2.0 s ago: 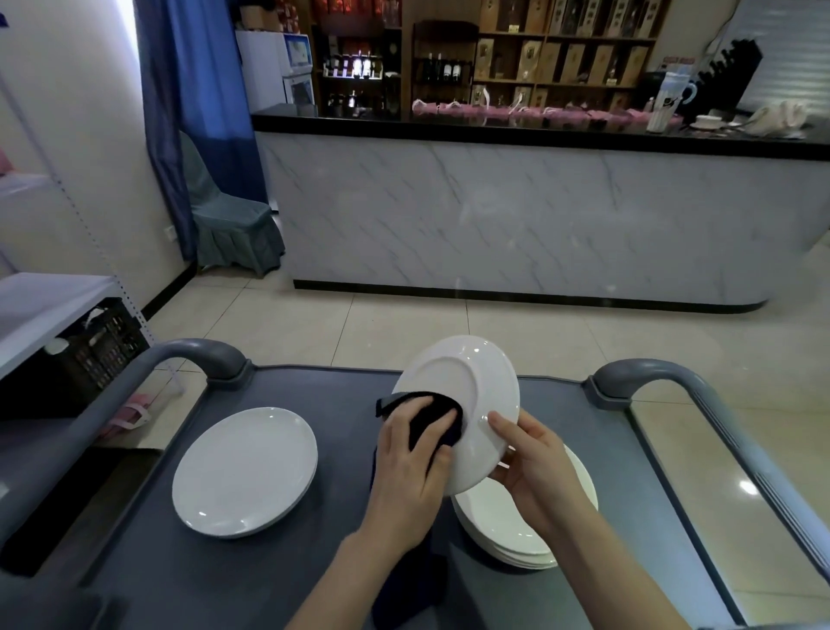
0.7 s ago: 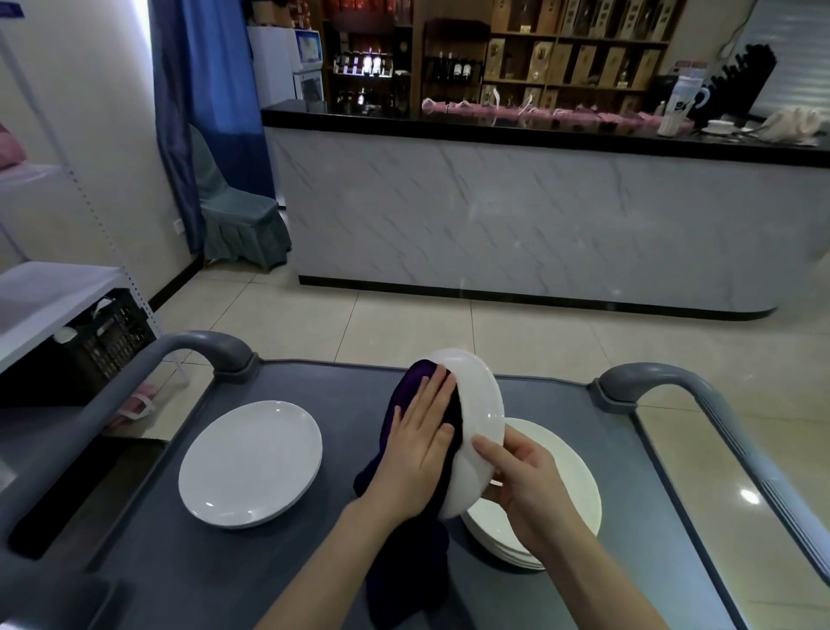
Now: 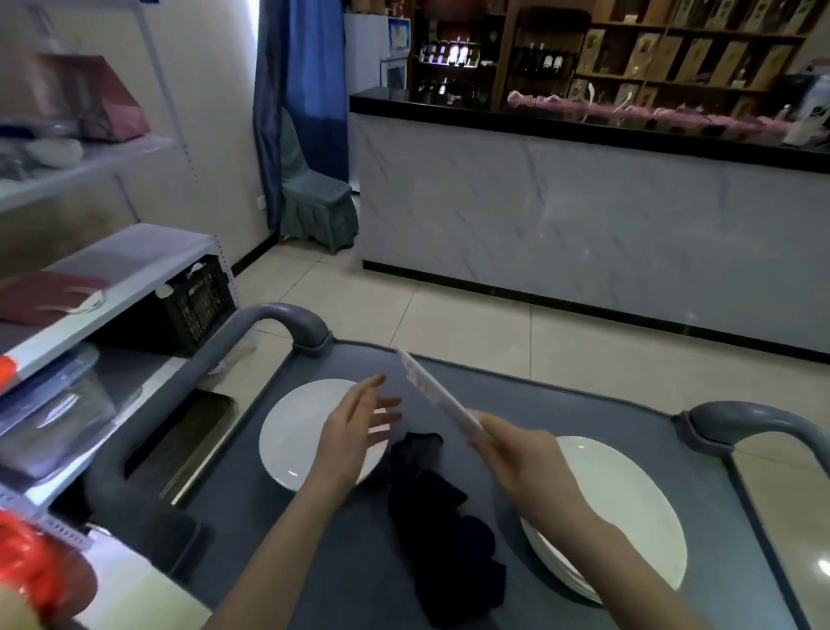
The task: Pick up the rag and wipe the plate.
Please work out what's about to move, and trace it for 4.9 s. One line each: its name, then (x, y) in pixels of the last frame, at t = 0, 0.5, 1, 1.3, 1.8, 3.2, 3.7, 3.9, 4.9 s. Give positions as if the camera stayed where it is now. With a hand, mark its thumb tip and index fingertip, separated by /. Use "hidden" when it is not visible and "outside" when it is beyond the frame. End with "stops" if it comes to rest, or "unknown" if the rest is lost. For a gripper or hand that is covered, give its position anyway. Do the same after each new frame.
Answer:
white round plate: (444, 396) (336, 424) (317, 428) (327, 436) (323, 434) stops
white round plate: (604, 512) (604, 512) (604, 512) (604, 512) (604, 512) (584, 508) (536, 467) (529, 468) (522, 470)
dark purple rag: (441, 533) (441, 533) (441, 533) (441, 533) (441, 533) (441, 533) (441, 533) (441, 533) (438, 506)
left hand: (371, 388)/(387, 378) (279, 442)/(271, 420) (256, 448)/(250, 419) (262, 447)/(263, 422) (264, 439)/(255, 413) (527, 500)/(523, 468) (469, 466)/(461, 440) (420, 462)/(417, 437) (427, 381)/(415, 389)
right hand: (475, 432)/(457, 412) (354, 480)/(331, 451) (374, 428)/(363, 407) (380, 436)/(371, 418) (382, 427)/(383, 415) (649, 537)/(653, 514) (587, 477)/(599, 445) (580, 474)/(586, 441) (571, 469)/(578, 433)

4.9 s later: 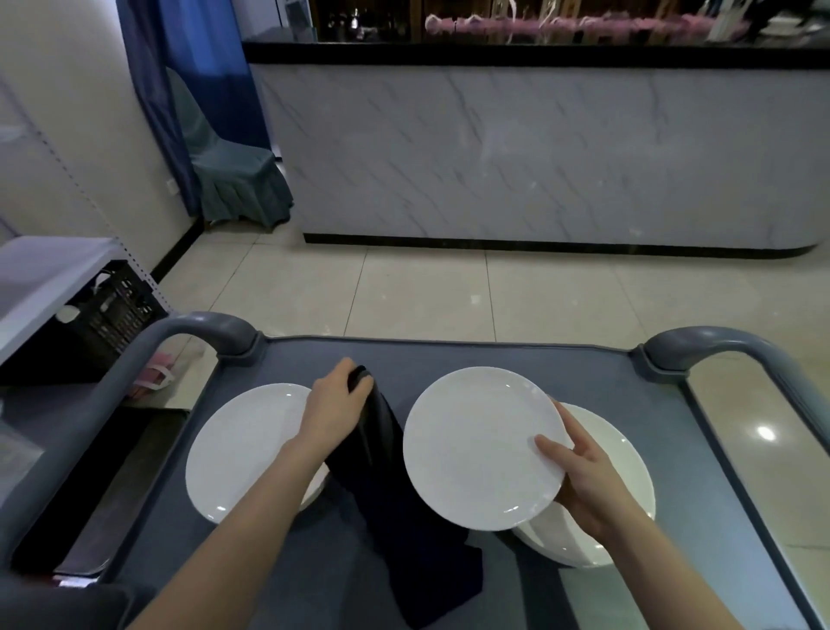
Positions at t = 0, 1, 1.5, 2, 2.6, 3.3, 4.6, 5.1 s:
white round plate: (485, 448) (499, 431) (524, 439) (504, 434) (524, 431) (522, 504) (538, 513) (542, 512)
dark purple rag: (402, 507) (455, 491) (461, 503) (466, 494) (465, 512) (481, 521) (455, 519) (444, 519)
left hand: (367, 375)/(355, 386) (546, 512)/(564, 451) (492, 432)/(502, 379) (548, 444)/(569, 389) (526, 491)/(551, 438) (493, 406)/(505, 396) (497, 412)/(492, 402) (491, 417)/(496, 413)
right hand: (533, 441)/(536, 400) (556, 424)/(550, 391) (580, 429)/(585, 387) (560, 430)/(549, 394) (582, 429)/(582, 389) (551, 437)/(536, 404) (551, 409)/(539, 417) (540, 422)/(555, 417)

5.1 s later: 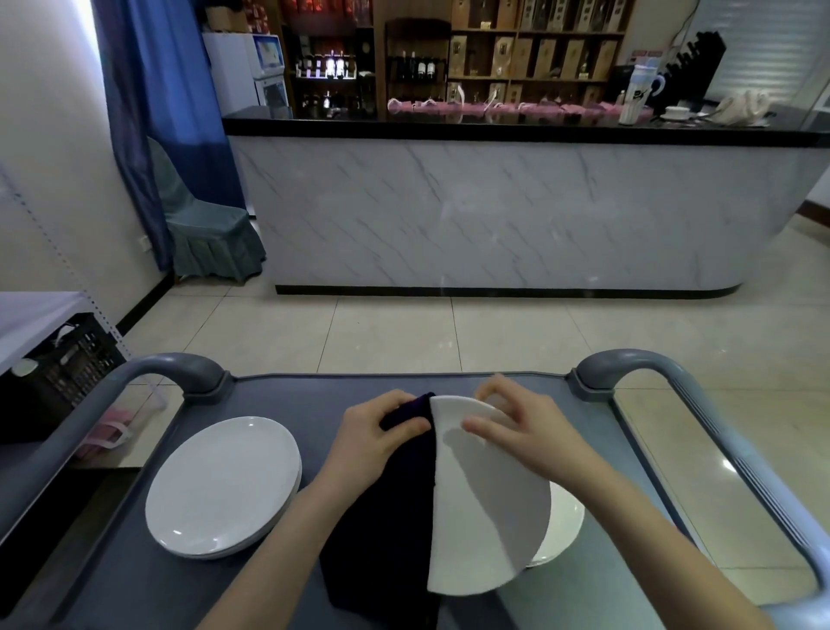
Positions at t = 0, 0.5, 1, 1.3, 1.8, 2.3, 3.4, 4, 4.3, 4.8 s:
white round plate: (464, 494) (446, 451) (444, 466) (430, 447) (435, 445) (447, 488) (422, 423) (422, 432) (421, 455) (422, 424)
dark purple rag: (389, 517) (386, 514) (387, 509) (378, 515) (375, 519) (377, 517) (373, 526) (367, 522) (356, 520) (377, 524)
left hand: (426, 421)/(427, 414) (388, 403)/(387, 407) (401, 397)/(394, 405) (366, 402)/(363, 419) (370, 408)/(366, 425) (410, 415)/(395, 423) (357, 415)/(357, 414) (357, 405)/(357, 406) (356, 411)/(359, 411) (356, 408)/(347, 394)
right hand: (463, 419)/(475, 414) (499, 395)/(492, 422) (472, 390)/(475, 416) (478, 398)/(473, 406) (483, 381)/(481, 415) (446, 404)/(446, 423) (480, 387)/(467, 408) (474, 384)/(467, 412) (455, 403)/(449, 399) (482, 391)/(468, 399)

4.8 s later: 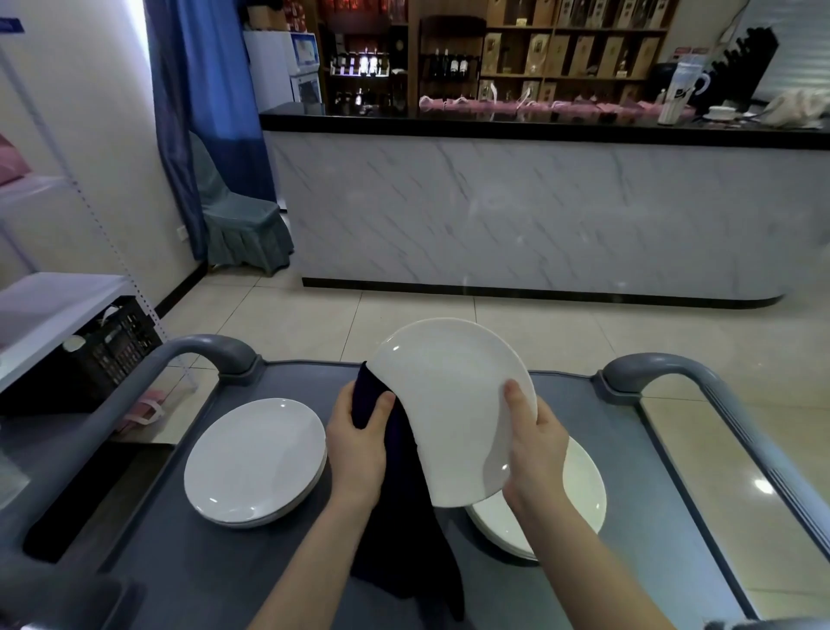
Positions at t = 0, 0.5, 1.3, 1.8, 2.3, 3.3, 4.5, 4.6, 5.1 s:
white round plate: (449, 412) (466, 445) (426, 403) (436, 403) (453, 417) (484, 383) (484, 414) (489, 399) (454, 400)
dark purple rag: (402, 504) (378, 498) (390, 503) (387, 500) (405, 491) (420, 478) (425, 477) (424, 481) (403, 517)
left hand: (385, 393)/(378, 378) (408, 394)/(406, 370) (352, 391)/(356, 385) (355, 382)/(372, 391) (416, 370)/(400, 339) (491, 439)/(486, 385) (464, 411)/(463, 367) (474, 441)/(474, 393) (412, 414)/(417, 386)
right hand: (510, 383)/(496, 390) (489, 371)/(488, 391) (446, 465)/(445, 404) (484, 453)/(435, 432) (474, 427)/(463, 409) (520, 386)/(502, 372) (514, 417)/(499, 402) (521, 407)/(507, 394) (477, 414)/(463, 396)

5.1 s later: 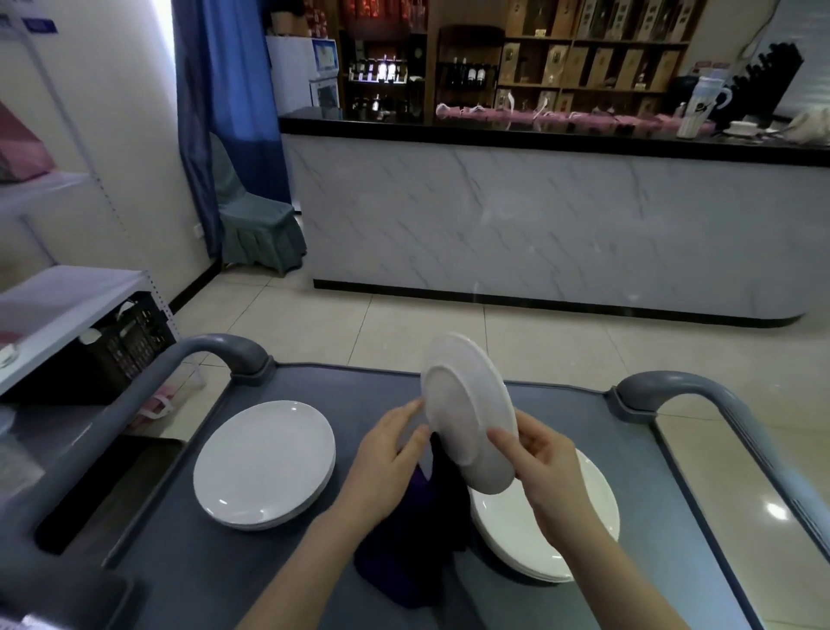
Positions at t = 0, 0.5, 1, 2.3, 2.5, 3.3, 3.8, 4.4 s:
white round plate: (468, 413) (351, 415) (267, 441) (265, 461) stops
white round plate: (545, 508) (545, 508) (545, 508) (545, 508) (545, 508) (543, 502) (539, 488) (512, 480)
left hand: (425, 425)/(430, 397) (293, 428)/(275, 404) (205, 473)/(191, 444) (209, 486)/(189, 457) (273, 454)/(281, 433) (488, 498)/(484, 469) (476, 491)/(471, 461) (397, 466)/(401, 448)
right hand: (492, 428)/(478, 410) (384, 477)/(342, 454) (332, 434)/(340, 401) (332, 449)/(332, 432) (386, 436)/(383, 426) (600, 516)/(606, 485) (597, 497)/(594, 473) (563, 472)/(556, 447)

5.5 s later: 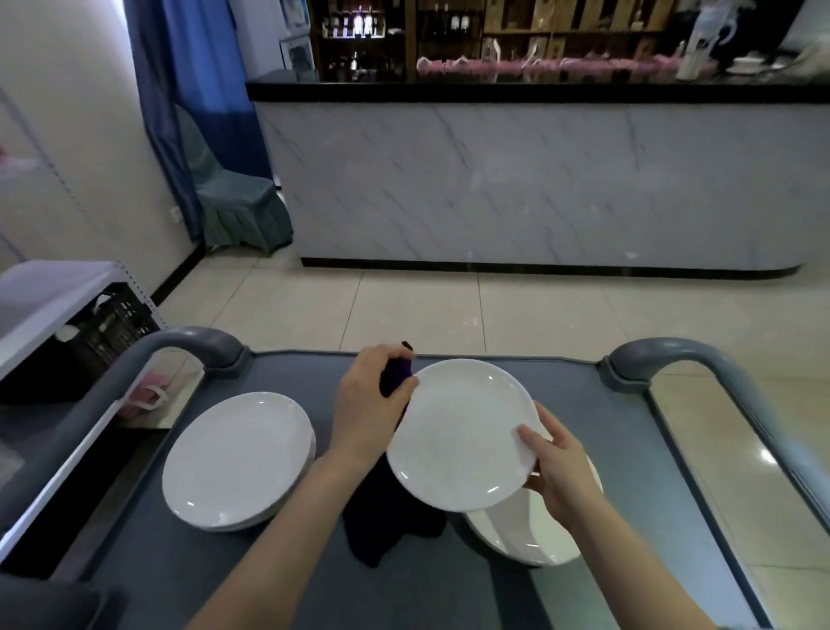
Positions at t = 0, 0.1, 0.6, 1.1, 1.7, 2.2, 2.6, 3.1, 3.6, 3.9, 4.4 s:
white round plate: (463, 434) (463, 433) (465, 429) (447, 430) (462, 426) (450, 420) (465, 430) (464, 410) (460, 432) (464, 399) (451, 427)
dark purple rag: (389, 474) (407, 469) (422, 462) (412, 462) (421, 454) (423, 456) (410, 450) (422, 463) (408, 458) (421, 450) (407, 433)
left hand: (413, 383)/(410, 357) (458, 422)/(464, 392) (416, 464)/(418, 428) (484, 457)/(494, 419) (431, 447)/(441, 407) (489, 488)/(505, 434) (439, 408)/(447, 366) (478, 463)/(493, 416) (443, 409)/(446, 366) (449, 458)/(463, 415) (463, 396)/(464, 349)
right hand: (516, 430)/(512, 401) (515, 430)/(511, 401) (516, 433)/(516, 402) (501, 430)/(494, 408) (518, 426)/(517, 398) (506, 418)/(498, 395) (513, 431)/(515, 392) (514, 416)/(511, 388) (506, 437)/(509, 396) (514, 408)/(517, 374) (486, 432)/(483, 390)

